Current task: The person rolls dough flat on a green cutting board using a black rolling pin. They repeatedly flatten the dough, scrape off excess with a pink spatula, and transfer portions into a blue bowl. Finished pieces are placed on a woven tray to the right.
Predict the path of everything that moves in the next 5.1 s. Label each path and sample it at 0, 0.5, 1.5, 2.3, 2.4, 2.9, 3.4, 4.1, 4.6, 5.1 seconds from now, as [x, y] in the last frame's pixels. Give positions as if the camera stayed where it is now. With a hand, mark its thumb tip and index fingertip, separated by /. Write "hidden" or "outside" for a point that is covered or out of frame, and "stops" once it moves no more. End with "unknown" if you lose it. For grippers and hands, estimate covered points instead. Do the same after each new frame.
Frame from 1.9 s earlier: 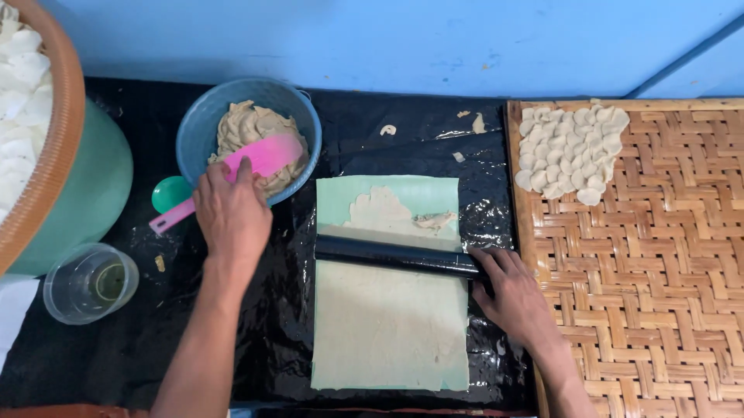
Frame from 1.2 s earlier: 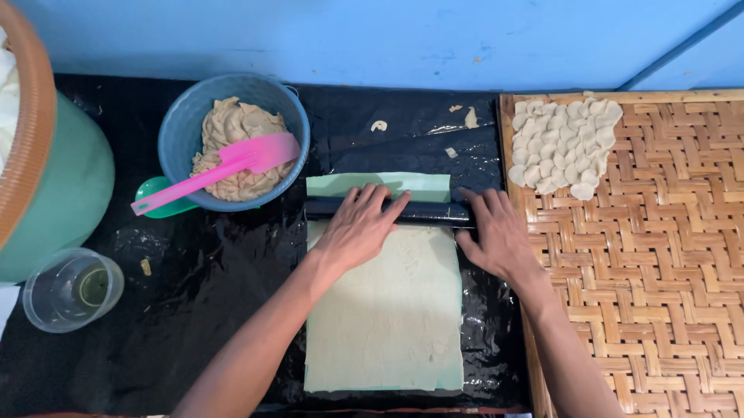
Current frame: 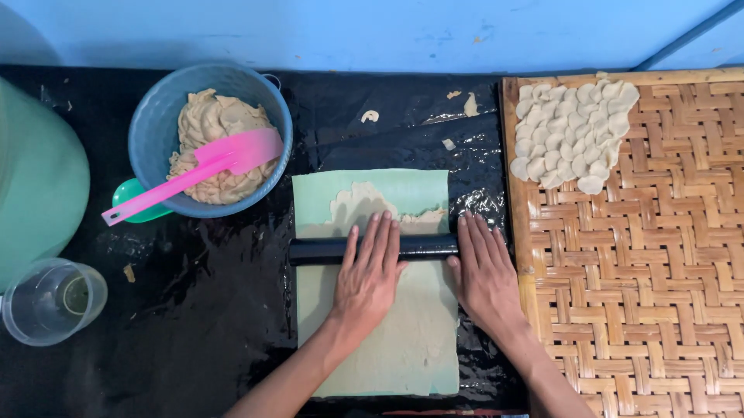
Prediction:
black rolling pin: [384, 248] [380, 235] [378, 205] [383, 249] [378, 248] [368, 270] [366, 271] [365, 270] [365, 269] [351, 265]
green cutting board with flattened dough: [375, 282] [375, 282] [375, 282] [378, 287] [369, 296] [369, 303] stops
left hand: [405, 264]/[394, 223] [416, 221]/[390, 174] [401, 171]/[376, 129] [374, 258]/[390, 231] [373, 263]/[385, 235] [368, 287]/[374, 259] [368, 286]/[373, 256] [369, 285]/[374, 257] [369, 285]/[374, 256] [356, 282]/[363, 251]
right hand: [452, 255]/[465, 218] [445, 214]/[464, 176] [434, 158]/[451, 121] [434, 173]/[430, 165] [437, 189]/[434, 176] [460, 231]/[450, 214] [456, 233]/[445, 219] [461, 229]/[454, 218] [444, 245]/[443, 225] [450, 240]/[452, 223]

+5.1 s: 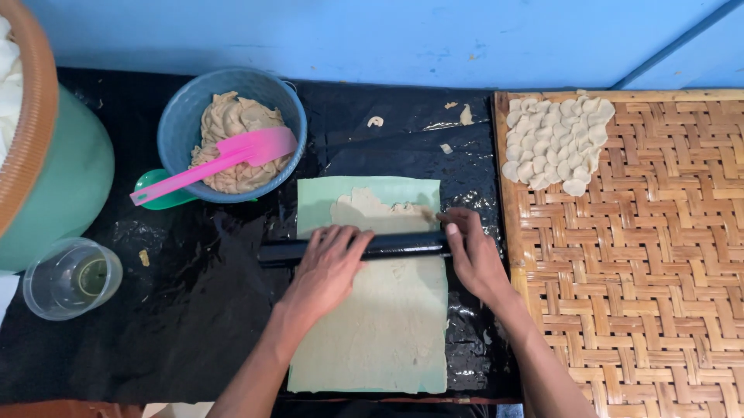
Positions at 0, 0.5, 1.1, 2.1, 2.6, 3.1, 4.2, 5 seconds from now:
black rolling pin: [357, 247] [381, 223] [387, 207] [386, 231] [388, 221] [392, 232] [391, 248] [384, 199]
left hand: [361, 264]/[369, 234] [385, 239]/[385, 205] [379, 220]/[403, 190] [399, 262]/[401, 227] [404, 236]/[408, 205] [408, 265]/[412, 224] [394, 271]/[392, 229] [405, 163]/[381, 125]
right hand: [448, 225]/[450, 213] [432, 250]/[443, 221] [493, 180]/[488, 172] [448, 271]/[462, 233] [470, 200]/[465, 193] [458, 237]/[478, 199] [445, 259]/[473, 223] [433, 163]/[441, 133]

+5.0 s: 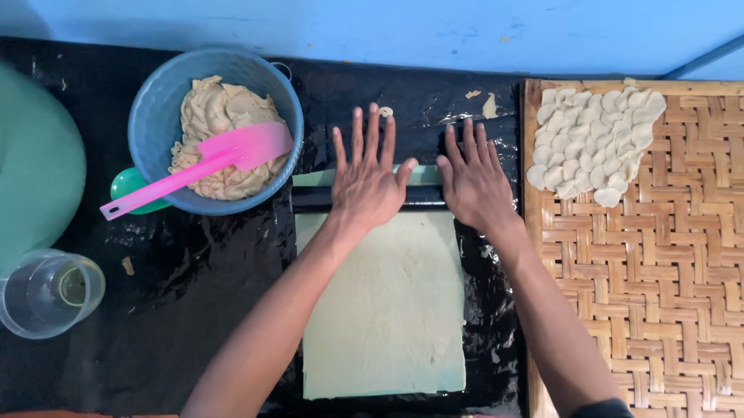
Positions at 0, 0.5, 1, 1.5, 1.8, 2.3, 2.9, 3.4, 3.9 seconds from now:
black rolling pin: [387, 197] [394, 235] [401, 247] [401, 212] [400, 200] [398, 234] [404, 187] [405, 171] [398, 220]
left hand: [412, 159]/[387, 113] [398, 254]/[402, 224] [400, 266]/[400, 236] [411, 200]/[402, 161] [421, 158]/[396, 115] [396, 259]/[404, 223] [423, 162]/[404, 123] [405, 188]/[412, 155] [406, 230]/[393, 188]
right hand: [443, 159]/[454, 124] [448, 208]/[448, 184] [453, 265]/[466, 237] [450, 203]/[467, 165] [453, 159]/[462, 130] [453, 235]/[477, 200] [458, 163]/[472, 134] [483, 156]/[481, 149] [453, 219]/[468, 182]

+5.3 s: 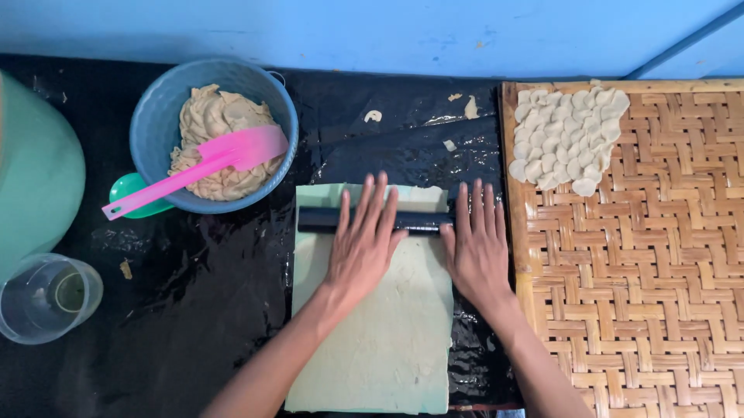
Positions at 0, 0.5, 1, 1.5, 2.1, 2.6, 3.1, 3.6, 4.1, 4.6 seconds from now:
black rolling pin: [392, 222] [393, 194] [394, 214] [393, 191] [397, 153] [387, 229] [391, 174] [399, 166] [390, 166] [402, 152]
pink spatula: [202, 170] [202, 170] [202, 170] [202, 170] [202, 170] [202, 170] [202, 170] [202, 170] [196, 178] [350, 208]
left hand: [401, 230]/[390, 186] [417, 187]/[397, 148] [403, 228]/[398, 186] [415, 182]/[401, 144] [400, 171]/[406, 137] [388, 245]/[388, 204] [409, 128]/[384, 85] [208, 209]/[180, 173] [150, 211]/[153, 189] [329, 228]/[324, 217]
right hand: [444, 225]/[465, 186] [451, 172]/[462, 141] [445, 214]/[465, 177] [446, 192]/[463, 156] [468, 129]/[470, 119] [440, 239]/[456, 202] [447, 134]/[465, 108] [474, 130]/[474, 128] [458, 179]/[461, 162] [455, 170]/[448, 175]

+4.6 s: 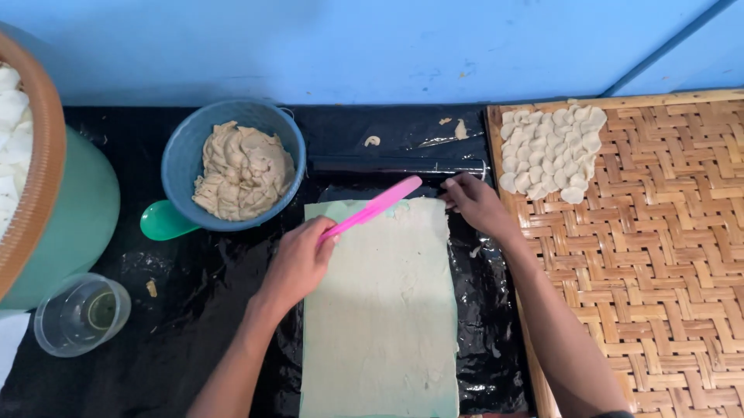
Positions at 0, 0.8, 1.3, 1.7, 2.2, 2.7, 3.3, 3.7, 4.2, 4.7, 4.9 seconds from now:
pink spatula: [355, 219] [378, 203] [377, 204] [377, 197] [379, 188] [411, 265] [437, 265] [446, 266] [462, 260] [458, 259] [423, 246]
small dough scrap: hidden hidden hidden hidden [409, 194] [425, 187] stops
left hand: [336, 236]/[332, 227] [376, 211]/[370, 205] [375, 208]/[368, 205] [367, 201]/[370, 200] [379, 194]/[372, 195] [404, 273]/[401, 277] [442, 272]/[433, 276] [450, 265]/[443, 270] [465, 260]/[455, 263] [458, 265]/[453, 271] [419, 255]/[420, 263]
right hand: [450, 182]/[445, 188] [445, 178]/[436, 181] [445, 176]/[437, 181] [453, 160]/[452, 142] [460, 165]/[459, 147] [474, 183]/[473, 156] [466, 188]/[478, 150] [471, 182]/[478, 147] [484, 178]/[476, 153] [481, 170]/[481, 160] [483, 170]/[484, 160]

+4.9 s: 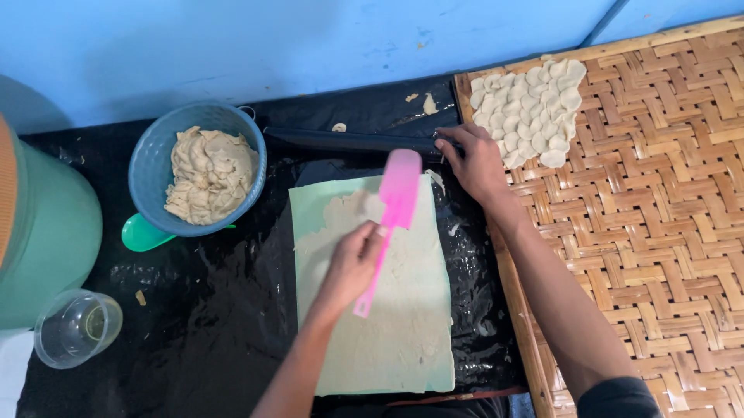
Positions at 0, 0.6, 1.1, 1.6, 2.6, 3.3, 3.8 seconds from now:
pink spatula: [388, 226] [315, 195] [301, 195] [360, 180] [332, 193] [306, 241] [273, 244]
green cutting board with flattened dough: [372, 284] [372, 284] [365, 306] stops
small dough scrap: [390, 167] [390, 167] [390, 167] [427, 173] [397, 155] [365, 197] [328, 184]
left hand: [382, 236]/[386, 244] [308, 197]/[309, 189] [311, 185]/[296, 191] [371, 174]/[359, 182] [329, 184]/[323, 196] [304, 231]/[299, 243] [266, 237]/[266, 250]
right hand: [440, 142]/[441, 132] [437, 183]/[418, 173] [446, 191]/[442, 175] [443, 184]/[441, 177] [401, 180]/[389, 146] [359, 197]/[359, 188] [349, 199]/[342, 193]

